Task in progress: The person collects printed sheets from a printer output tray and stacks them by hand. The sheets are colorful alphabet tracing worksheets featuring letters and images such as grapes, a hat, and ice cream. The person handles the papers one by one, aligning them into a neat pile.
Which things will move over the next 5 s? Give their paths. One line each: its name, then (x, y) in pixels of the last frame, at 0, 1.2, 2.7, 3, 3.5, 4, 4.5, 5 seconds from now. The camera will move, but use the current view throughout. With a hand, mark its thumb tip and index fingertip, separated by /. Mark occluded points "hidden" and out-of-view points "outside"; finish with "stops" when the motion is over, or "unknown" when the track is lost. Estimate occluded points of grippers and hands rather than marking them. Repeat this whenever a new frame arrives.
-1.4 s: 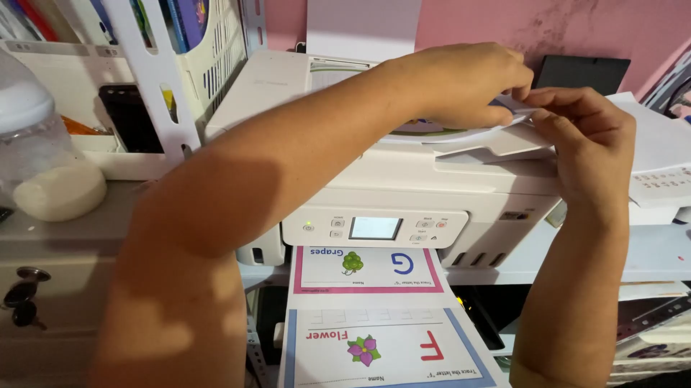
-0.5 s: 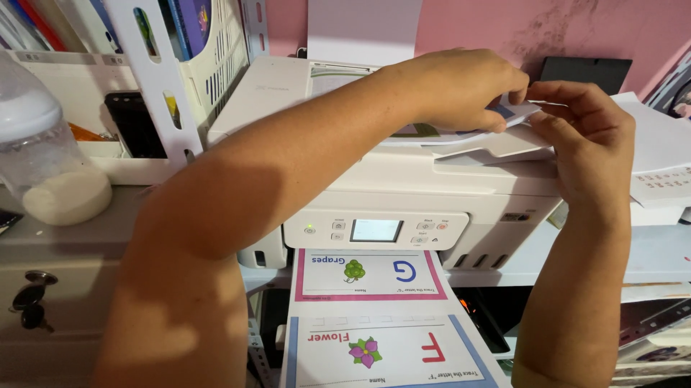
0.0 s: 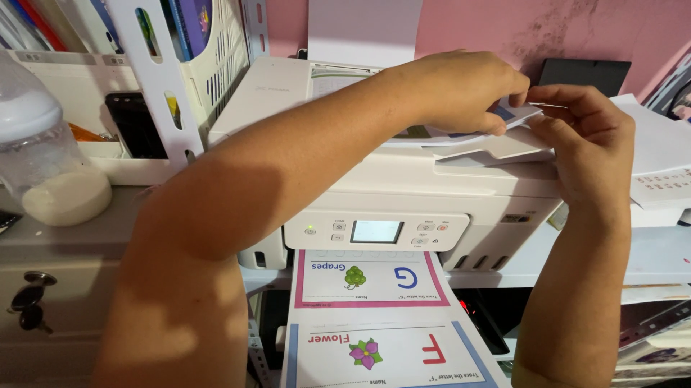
stack of colorful alphabet worksheets: (426, 131) (427, 134) (428, 131) (427, 131) (427, 134) (432, 136) (442, 126) (443, 129)
left hand: (499, 131)/(510, 111) (499, 134)/(511, 111) (506, 118)/(523, 98) (501, 119)/(522, 103) (500, 131)/(520, 108) (507, 129)/(518, 99) (519, 84)/(525, 75) (491, 78)/(517, 92)
right hand: (536, 120)/(535, 95) (532, 121)/(538, 90) (534, 122)/(535, 104) (533, 121)/(532, 104) (531, 120)/(534, 107) (529, 121)/(536, 111) stops

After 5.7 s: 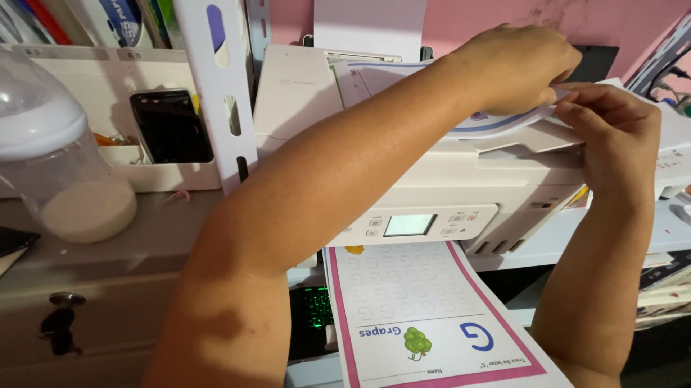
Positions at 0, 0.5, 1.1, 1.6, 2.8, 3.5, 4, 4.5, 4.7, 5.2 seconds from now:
left hand: (547, 91)/(546, 88) (555, 104)/(548, 92) (555, 108)/(550, 92) (551, 109)/(550, 93) (547, 111)/(542, 97) (532, 84)/(555, 96) (532, 84)/(552, 101) (549, 106)/(550, 96) (554, 106)/(550, 97) (548, 107)/(545, 101)

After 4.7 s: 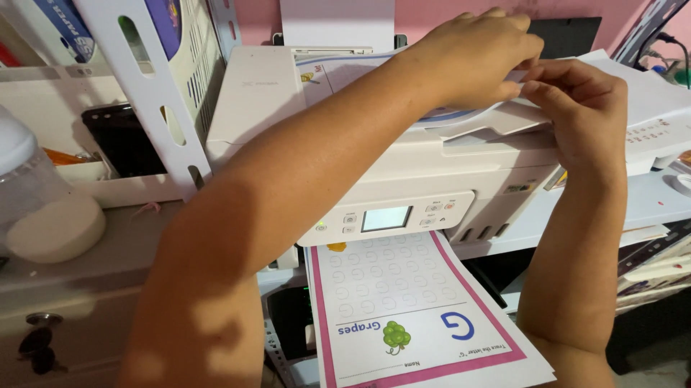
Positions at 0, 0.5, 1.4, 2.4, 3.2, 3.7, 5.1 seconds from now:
left hand: (519, 87)/(514, 77) (513, 88)/(510, 81) (497, 80)/(509, 85) (493, 84)/(493, 89) (492, 83)/(493, 93) (488, 82)/(492, 95) (497, 99)/(492, 90)

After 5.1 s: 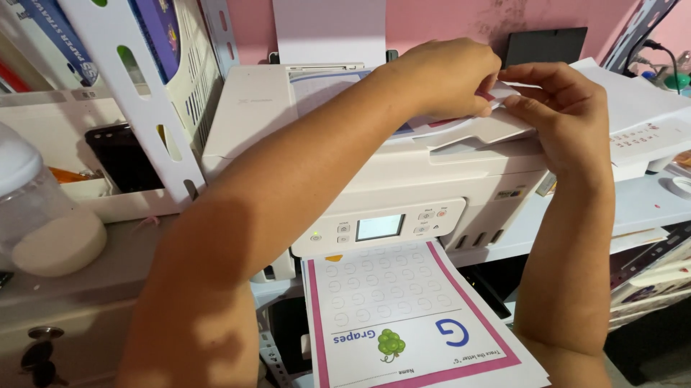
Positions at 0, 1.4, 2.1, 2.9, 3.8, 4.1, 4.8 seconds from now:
stack of colorful alphabet worksheets: (423, 122) (423, 122) (424, 122) (424, 124) (423, 124) (423, 125) (377, 87)
left hand: (481, 109)/(477, 100) (483, 116)/(483, 98) (477, 89)/(478, 90) (482, 113)/(481, 96) (487, 107)/(497, 73) (486, 106)/(493, 77) (489, 104)/(482, 91)
right hand: (506, 102)/(511, 74) (507, 99)/(518, 81) (510, 99)/(511, 90) (501, 92)/(500, 88) (500, 96)/(509, 87) (501, 98)/(512, 78) (500, 98)/(507, 88)

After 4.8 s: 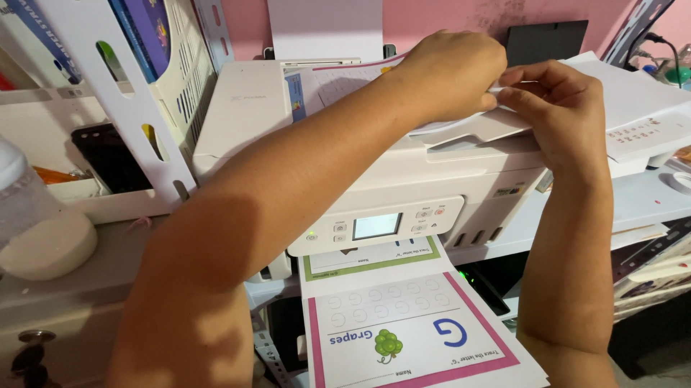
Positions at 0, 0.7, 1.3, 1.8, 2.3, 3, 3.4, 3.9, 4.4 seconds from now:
stack of colorful alphabet worksheets: (373, 82) (357, 83) (362, 78) (358, 81) (356, 82) (357, 82) stops
left hand: (488, 100)/(480, 86) (494, 101)/(488, 79) (494, 98)/(487, 88) (484, 86)/(488, 90) (500, 100)/(494, 82) (495, 102)/(497, 89) (494, 100)/(495, 90) (486, 84)/(491, 91) (481, 84)/(488, 85)

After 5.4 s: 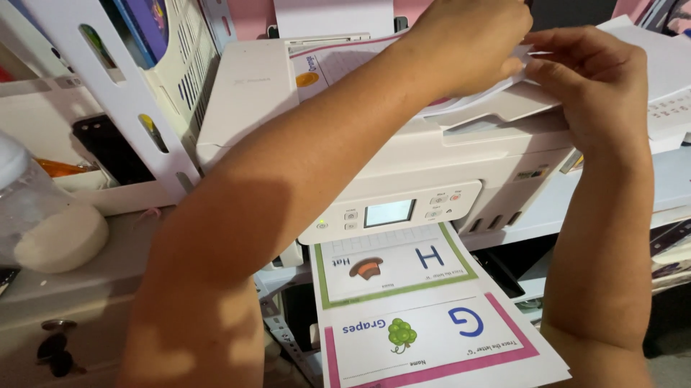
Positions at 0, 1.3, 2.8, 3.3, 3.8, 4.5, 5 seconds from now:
stack of colorful alphabet worksheets: (365, 57) (430, 97) (425, 101) (423, 101) (424, 99) (412, 89) (408, 91)
left hand: (521, 71)/(506, 46) (491, 51)/(484, 53) (505, 51)/(500, 61) (508, 63)/(502, 62) (502, 95)/(496, 62) (462, 124)/(461, 63) (451, 127)/(452, 61)
right hand: (527, 63)/(531, 40) (522, 50)/(524, 27) (522, 57)/(522, 42) (522, 58)/(520, 42) (523, 57)/(517, 40) (525, 50)/(519, 36) (538, 28)/(514, 34)

